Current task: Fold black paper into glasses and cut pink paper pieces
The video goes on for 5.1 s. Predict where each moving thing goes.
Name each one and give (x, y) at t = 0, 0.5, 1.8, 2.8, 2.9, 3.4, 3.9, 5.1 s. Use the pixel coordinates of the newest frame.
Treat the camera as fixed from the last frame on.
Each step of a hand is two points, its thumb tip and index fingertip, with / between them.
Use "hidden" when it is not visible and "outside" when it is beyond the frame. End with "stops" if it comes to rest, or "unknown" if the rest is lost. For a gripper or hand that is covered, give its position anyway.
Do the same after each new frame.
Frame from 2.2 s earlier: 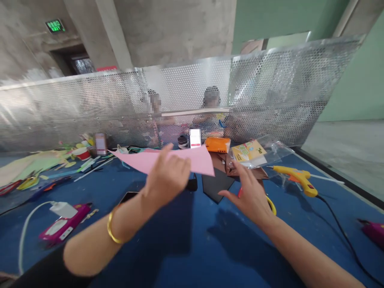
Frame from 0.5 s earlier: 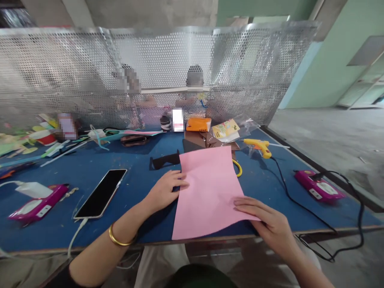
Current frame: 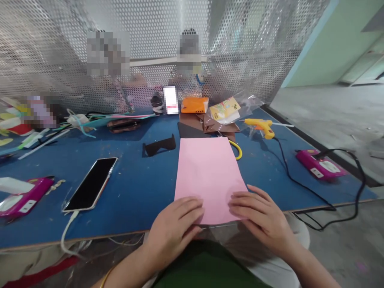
pink paper sheet: (209, 179) (209, 174) (205, 158) (203, 148) (203, 159) stops
left hand: (201, 226)/(205, 212) (201, 215)/(205, 217) (191, 179)/(191, 182) (193, 177)/(195, 179) (194, 186)/(195, 189) (193, 195)/(198, 195) (194, 195)/(197, 199) (189, 191)/(188, 199)
right hand: (242, 210)/(230, 209) (239, 214)/(231, 211) (233, 181)/(227, 184) (238, 168)/(229, 172) (237, 179)/(228, 182) (214, 195)/(210, 199) (216, 193)/(214, 198) (215, 194)/(219, 198)

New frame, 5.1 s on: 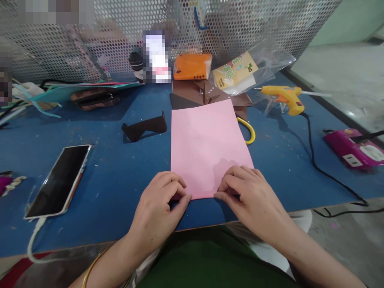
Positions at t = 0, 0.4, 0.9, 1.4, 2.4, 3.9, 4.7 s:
left hand: (186, 191)/(185, 202) (185, 190)/(182, 201) (201, 210)/(205, 202) (217, 215)/(215, 197) (222, 220)/(225, 193) (221, 216)/(229, 193) (220, 214)/(231, 191)
right hand: (218, 190)/(224, 197) (221, 190)/(222, 196) (223, 189)/(222, 196) (224, 191)/(225, 197) (240, 185)/(248, 192) (259, 184)/(263, 187) (252, 216)/(239, 195)

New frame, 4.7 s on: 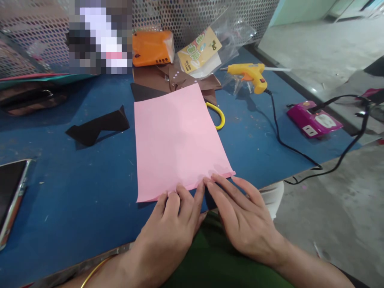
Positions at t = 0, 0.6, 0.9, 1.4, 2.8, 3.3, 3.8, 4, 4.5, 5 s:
left hand: (196, 207)/(203, 183) (198, 210)/(202, 184) (199, 209)/(202, 184) (172, 200)/(174, 189) (186, 228)/(183, 198) (176, 226)/(162, 197) (154, 238)/(143, 211) (180, 234)/(175, 201) (185, 225)/(177, 195) (199, 207)/(201, 188)
right hand: (222, 205)/(209, 186) (240, 194)/(237, 177) (231, 181)/(224, 174) (198, 212)/(191, 188) (190, 219)/(184, 193) (192, 218)/(181, 191) (192, 220)/(181, 192) (190, 220)/(183, 191) (244, 185)/(237, 171) (229, 173)/(228, 172)

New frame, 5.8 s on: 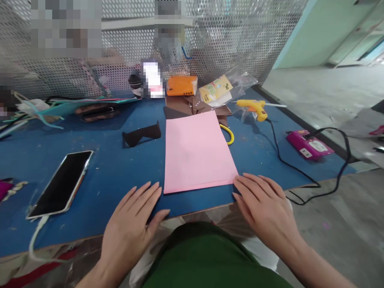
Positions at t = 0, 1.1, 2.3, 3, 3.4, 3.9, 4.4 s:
pink paper sheet: (196, 152) (198, 118) (140, 160) (135, 147) (141, 151) (144, 155) (144, 156)
red and yellow scissors: (227, 133) hidden (209, 129) (251, 143) (242, 163) (246, 167) (244, 176)
left hand: (168, 211)/(165, 186) (150, 144)/(172, 151) (59, 97)/(75, 97) (96, 71)/(107, 76) (103, 78)/(110, 83) (118, 83)/(131, 84) (128, 89)/(139, 89)
right hand: (236, 192)/(232, 181) (233, 107)/(233, 125) (207, 131)/(211, 125) (262, 152)/(233, 141) (265, 180)/(232, 158) (283, 181)/(232, 163) (270, 196)/(229, 178)

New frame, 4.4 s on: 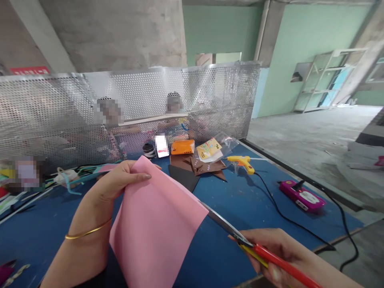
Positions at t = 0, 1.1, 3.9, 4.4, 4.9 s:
pink paper sheet: (156, 222) (156, 226) (164, 243) stops
red and yellow scissors: (246, 244) (242, 247) hidden (240, 274) (238, 277)
left hand: (153, 176)/(159, 170) (156, 177)/(160, 172) (168, 185)/(173, 181) (168, 186)/(171, 183) (169, 188)/(165, 190)
right hand: (265, 269)/(234, 246) (258, 276)/(237, 272) unknown

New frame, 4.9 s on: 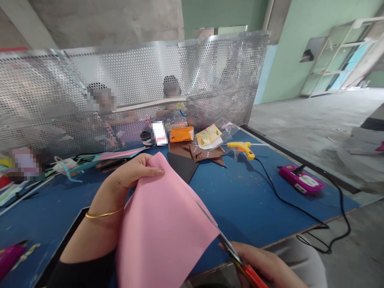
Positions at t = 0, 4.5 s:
pink paper sheet: (162, 228) (175, 236)
left hand: (165, 174)/(162, 176) (179, 184)/(176, 184)

